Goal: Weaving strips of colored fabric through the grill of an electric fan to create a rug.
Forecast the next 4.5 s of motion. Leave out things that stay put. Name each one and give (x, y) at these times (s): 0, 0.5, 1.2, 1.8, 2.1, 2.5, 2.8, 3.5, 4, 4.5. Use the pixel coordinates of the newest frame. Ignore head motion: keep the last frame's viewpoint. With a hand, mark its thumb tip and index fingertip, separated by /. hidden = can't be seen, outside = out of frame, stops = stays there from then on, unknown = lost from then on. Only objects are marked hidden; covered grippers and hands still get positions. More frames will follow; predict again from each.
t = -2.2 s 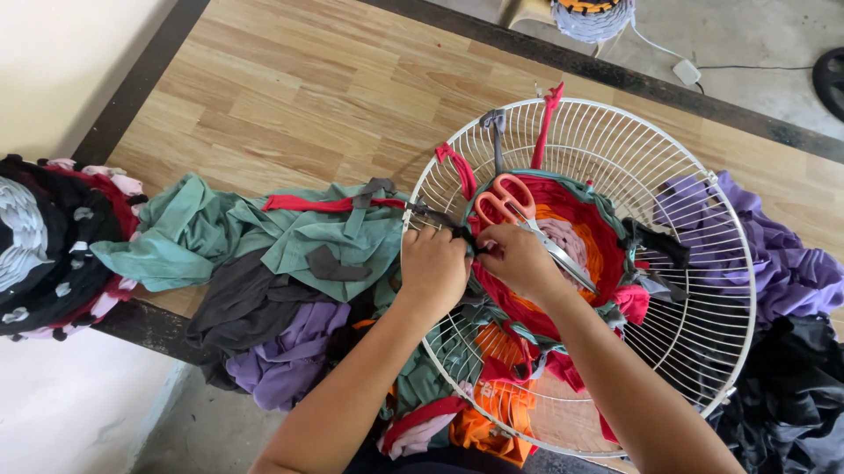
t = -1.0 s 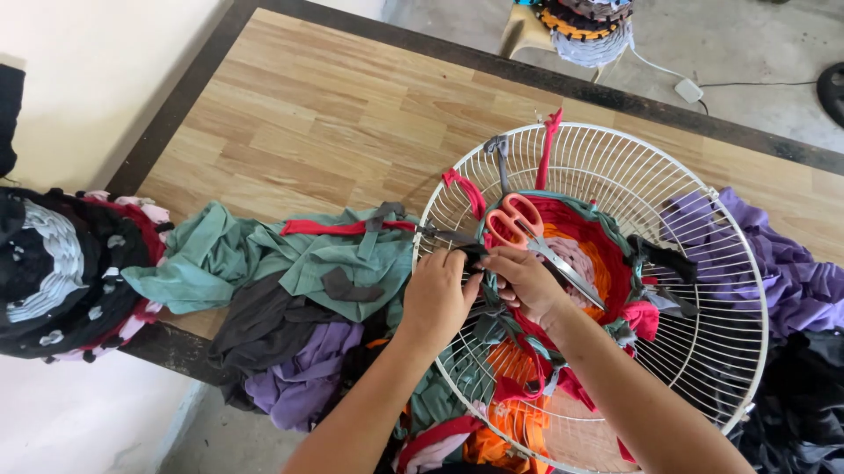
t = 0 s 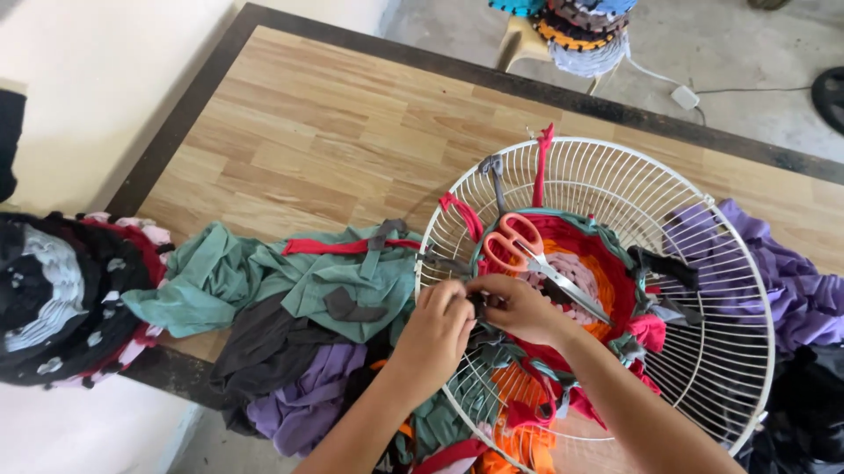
black fabric strip: (476, 302) (474, 303) (469, 317) (467, 311) (467, 304) (465, 323) (458, 325) (475, 290) (451, 274) (454, 280)
left hand: (473, 323)/(469, 313) (454, 337)/(456, 329) (453, 336)/(456, 333) (449, 316)/(452, 308) (448, 311)/(451, 302) (463, 325)/(461, 309) (473, 312)/(458, 315) (482, 316)/(477, 306) (460, 296)/(466, 282) (456, 300)/(462, 291)
right hand: (488, 314)/(466, 288) (484, 312)/(472, 296) (472, 322)/(460, 304) (476, 330)/(462, 287) (484, 324)/(464, 291) (474, 313)/(468, 297) (478, 312)/(470, 298) (474, 304)/(466, 288) (480, 313)/(482, 303) (475, 309)/(465, 285)

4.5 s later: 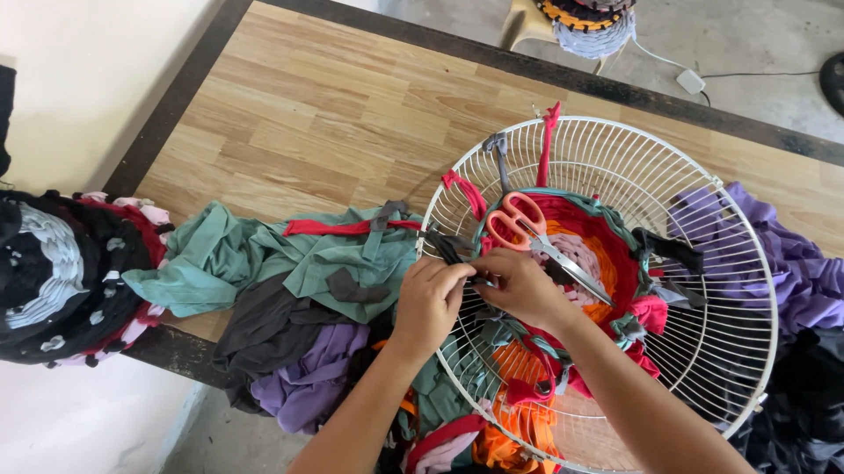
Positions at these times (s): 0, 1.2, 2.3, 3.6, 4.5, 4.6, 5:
black fabric strip: (459, 261) (474, 280) (477, 278) (475, 263) (471, 274) (477, 271) (482, 264)
left hand: (461, 280)/(467, 271) (477, 288)/(464, 291) (484, 289)/(475, 274) (470, 277)/(469, 268) (472, 290)/(464, 284) (470, 272)/(468, 258) (484, 273)/(470, 267)
right hand: (480, 290)/(470, 266) (478, 292)/(472, 276) (490, 271)/(497, 261) (487, 275)/(486, 279) (476, 258)/(467, 254) (476, 258)/(469, 249) (483, 251)/(487, 242)

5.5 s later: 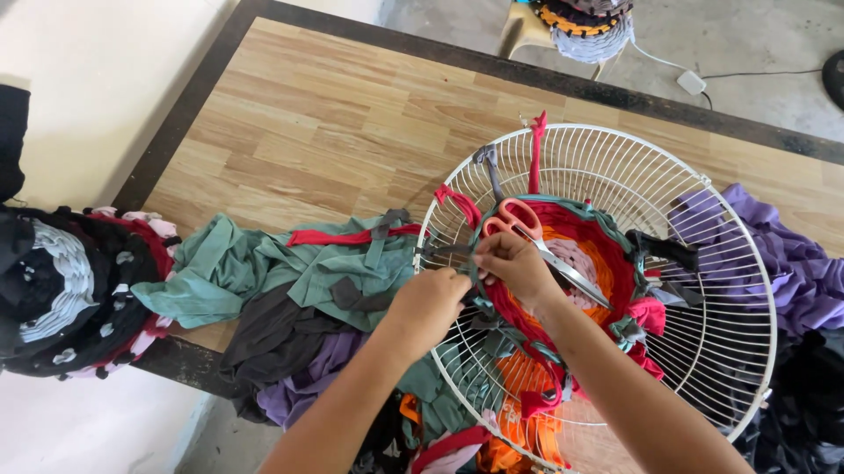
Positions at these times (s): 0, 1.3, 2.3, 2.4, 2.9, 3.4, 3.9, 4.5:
black fabric strip: (473, 279) (471, 287) (467, 294) (467, 294) (466, 297) (468, 297) (463, 292) (459, 298)
right hand: (478, 258)/(479, 254) (480, 301)/(475, 271) (477, 302)/(481, 291) (477, 303)/(483, 291) (475, 304)/(481, 294) (476, 308)/(478, 299) (472, 303)/(468, 283) (469, 302)/(460, 286)

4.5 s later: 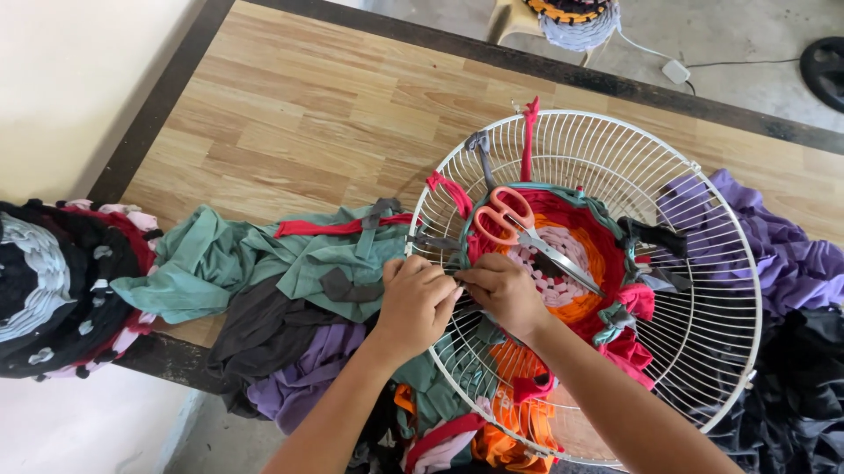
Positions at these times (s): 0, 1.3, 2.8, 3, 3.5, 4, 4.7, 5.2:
black fabric strip: (460, 287) (459, 318) stops
dark gray fabric strip: (434, 242) (424, 236) (417, 249) stops
left hand: (461, 293)/(452, 292) (418, 253)/(413, 227) (417, 257)/(414, 234) (416, 257)/(414, 234) (415, 255)/(412, 233) (414, 255)/(412, 238) (417, 256)/(413, 241) (414, 260)/(409, 246)
right hand: (470, 290)/(460, 275) (433, 239)/(432, 238) (435, 276)/(438, 264) (431, 249)/(428, 239) (425, 256)/(425, 247) (433, 252)/(434, 246) (436, 240)/(434, 239) (431, 242)/(429, 237)

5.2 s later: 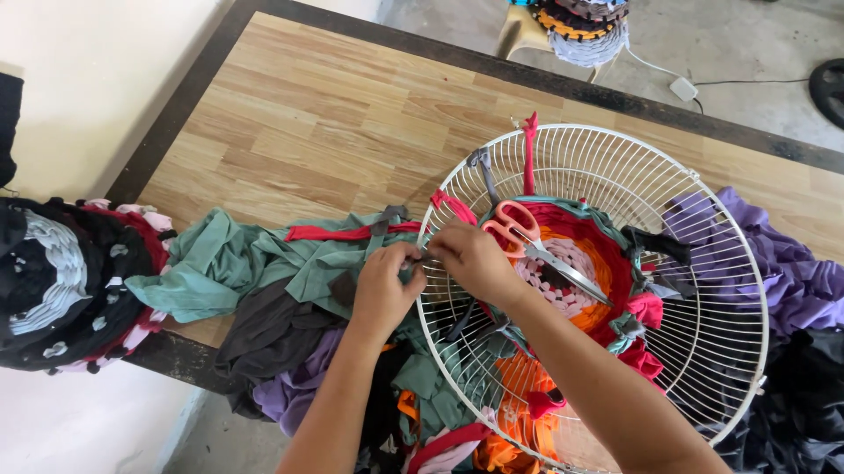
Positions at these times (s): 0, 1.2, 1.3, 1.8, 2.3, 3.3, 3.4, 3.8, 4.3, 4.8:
dark gray fabric strip: (423, 255) (427, 266) (427, 268) (428, 261) (428, 269) (419, 270) (415, 268) (413, 270) (417, 272) (428, 272)
right hand: (437, 251)/(435, 247) (441, 278)/(438, 269) (440, 274)/(435, 260) (442, 253)/(442, 241) (441, 278)/(440, 268) (427, 276)/(428, 264) (423, 277)/(424, 267) (423, 282)/(420, 275) (424, 280)/(421, 266) (437, 279)/(434, 267)

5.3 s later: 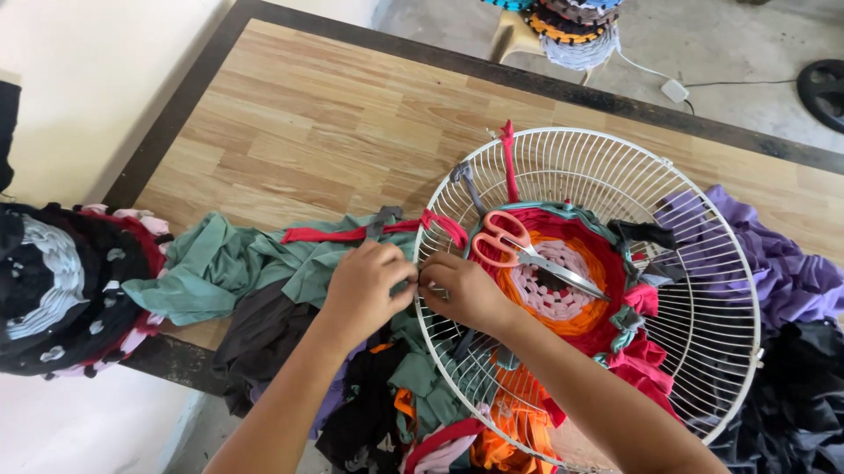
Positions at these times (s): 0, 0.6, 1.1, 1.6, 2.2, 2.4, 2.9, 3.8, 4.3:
dark gray fabric strip: (422, 284) (428, 281) (432, 273) (435, 255) (459, 238) (459, 245) (468, 240) (464, 250) (469, 241)
left hand: (412, 292)/(408, 278) (414, 280)/(408, 272) (406, 267)/(401, 258) (423, 262)/(417, 245) (455, 273)/(456, 266) (470, 263)/(455, 265) (467, 268)/(463, 253) (478, 272)/(461, 263) (462, 256)/(462, 251)
right hand: (424, 293)/(422, 282) (429, 292)/(427, 278) (457, 275)/(436, 253) (444, 273)/(440, 267) (446, 247)/(440, 241) (453, 246)/(443, 244) (480, 250)/(476, 230) (479, 255)/(479, 253) (496, 240)/(500, 237)

